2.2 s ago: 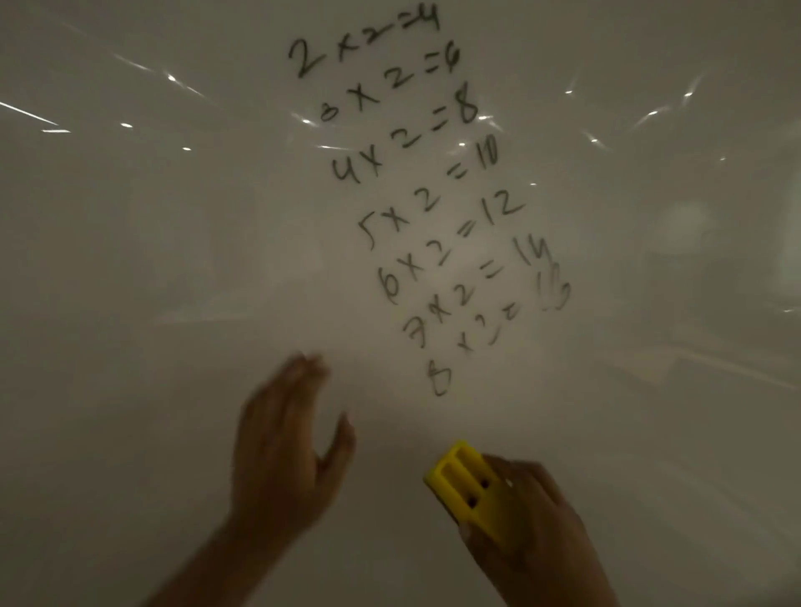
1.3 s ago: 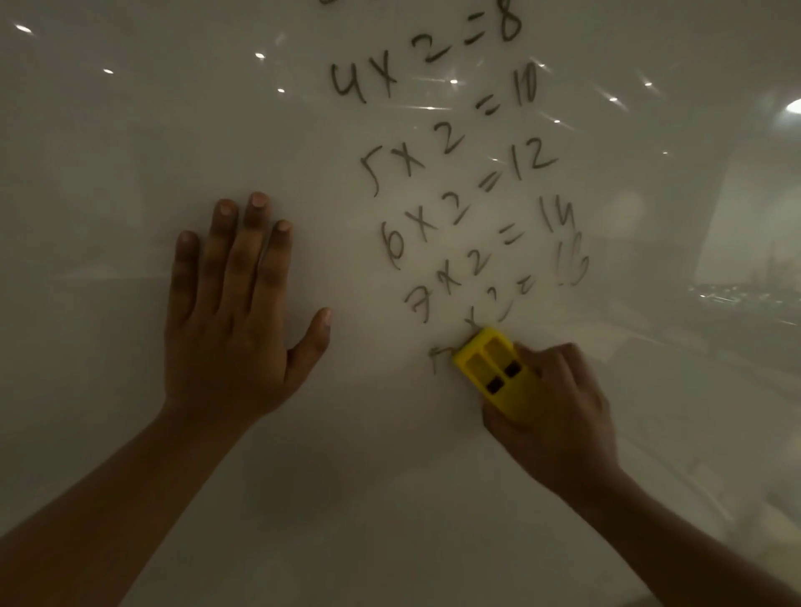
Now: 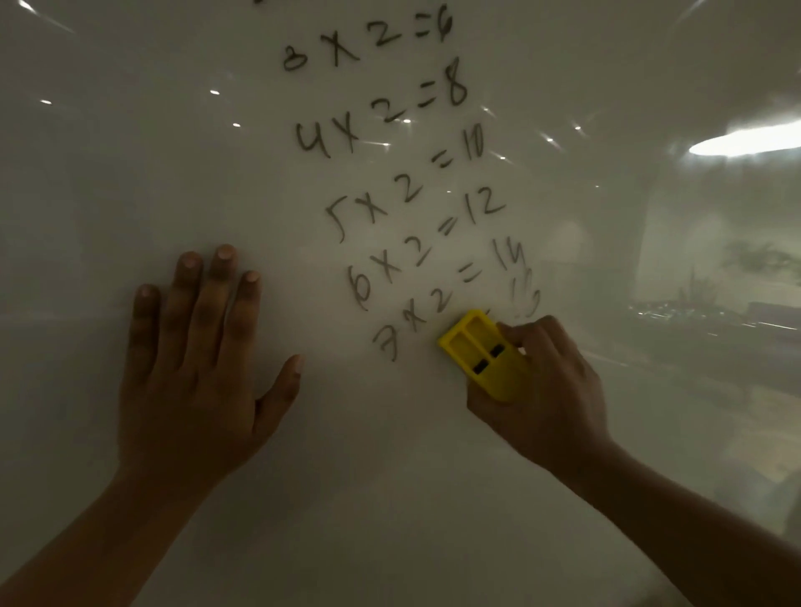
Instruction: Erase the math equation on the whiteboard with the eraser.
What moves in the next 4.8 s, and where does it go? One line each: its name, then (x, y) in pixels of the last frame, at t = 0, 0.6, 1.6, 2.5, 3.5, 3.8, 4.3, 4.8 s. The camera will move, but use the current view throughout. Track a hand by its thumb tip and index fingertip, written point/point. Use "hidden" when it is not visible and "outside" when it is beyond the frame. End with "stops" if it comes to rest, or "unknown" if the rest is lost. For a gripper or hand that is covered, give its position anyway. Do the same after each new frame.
yellow whiteboard eraser: (499, 370) (520, 380) (546, 357) (543, 342) (477, 324) (424, 363) (383, 340) (471, 255)
right hand: (472, 391)/(501, 343) (499, 403)/(514, 352) (522, 379)/(544, 331) (511, 362)/(536, 324) (447, 354)/(472, 304) (408, 390)/(420, 333) (379, 337)/(395, 277) (441, 270)/(483, 222)

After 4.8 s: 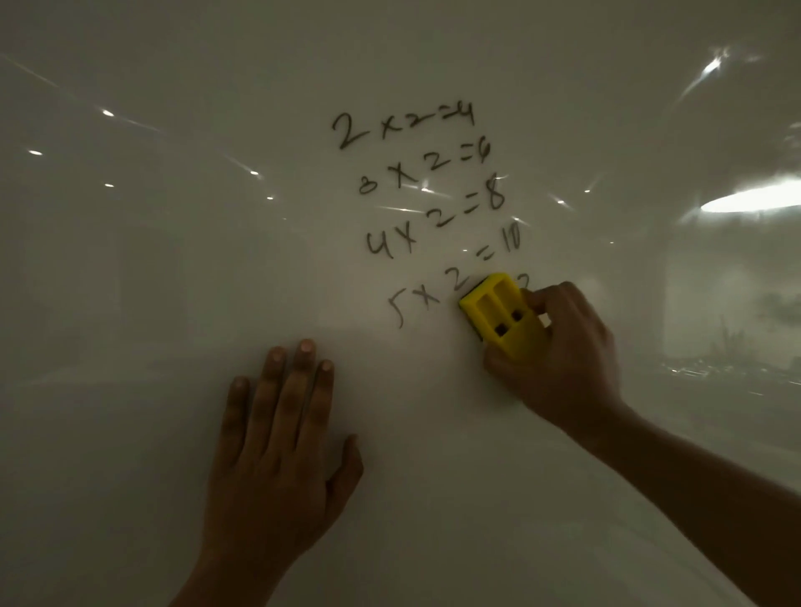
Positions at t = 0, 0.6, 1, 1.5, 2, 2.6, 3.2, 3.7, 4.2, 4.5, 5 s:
yellow whiteboard eraser: (517, 335) (527, 340) (503, 326) (423, 365) (431, 260) (451, 266) (521, 197) (476, 204) (433, 186) (433, 282) (357, 148)
left hand: (341, 430)/(311, 361) (341, 435)/(314, 364) (296, 274)/(260, 195) (293, 280)/(261, 198) (284, 273)/(262, 196) (279, 284)/(267, 202) (282, 288)/(268, 208) (283, 289)/(269, 210) (280, 287)/(258, 202) (271, 295)/(254, 206) (263, 300)/(235, 205)
right hand: (489, 349)/(526, 307) (505, 357)/(529, 312) (483, 343)/(499, 298) (414, 364)/(432, 318) (403, 276)/(437, 221) (433, 275)/(453, 238) (495, 174)/(542, 155) (443, 194)/(482, 157) (405, 186)/(441, 140) (428, 280)/(440, 231) (326, 163)/(343, 85)

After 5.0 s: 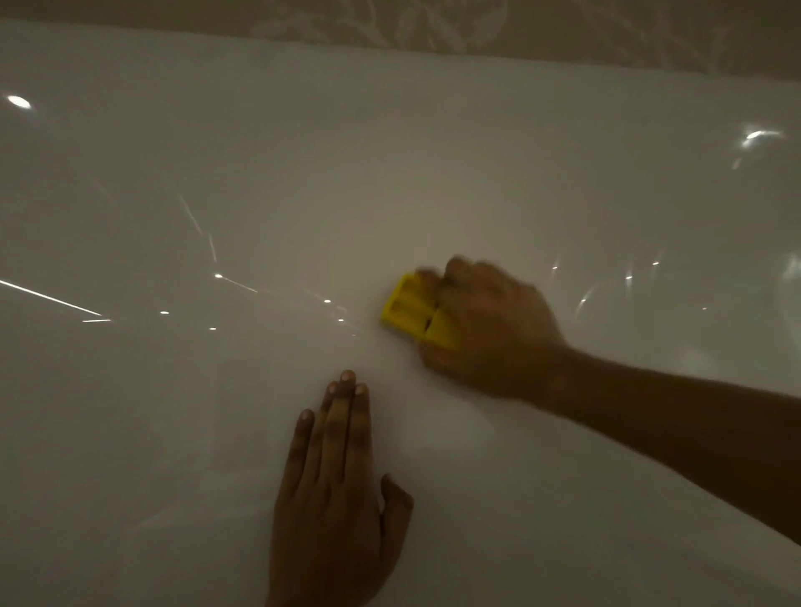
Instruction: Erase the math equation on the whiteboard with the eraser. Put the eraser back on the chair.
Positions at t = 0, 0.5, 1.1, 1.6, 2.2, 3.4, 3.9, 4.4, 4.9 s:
yellow whiteboard eraser: (447, 325) (560, 240) (543, 495) outside outside outside outside hidden hidden
left hand: (379, 474)/(352, 389) (361, 518)/(351, 437) (356, 519)/(347, 441) (356, 520)/(347, 442) (355, 518)/(345, 443) outside outside unknown
right hand: (423, 343)/(428, 278) (509, 246)/(538, 191) (518, 461)/(524, 426) outside/(656, 578) outside/(637, 602) outside unknown

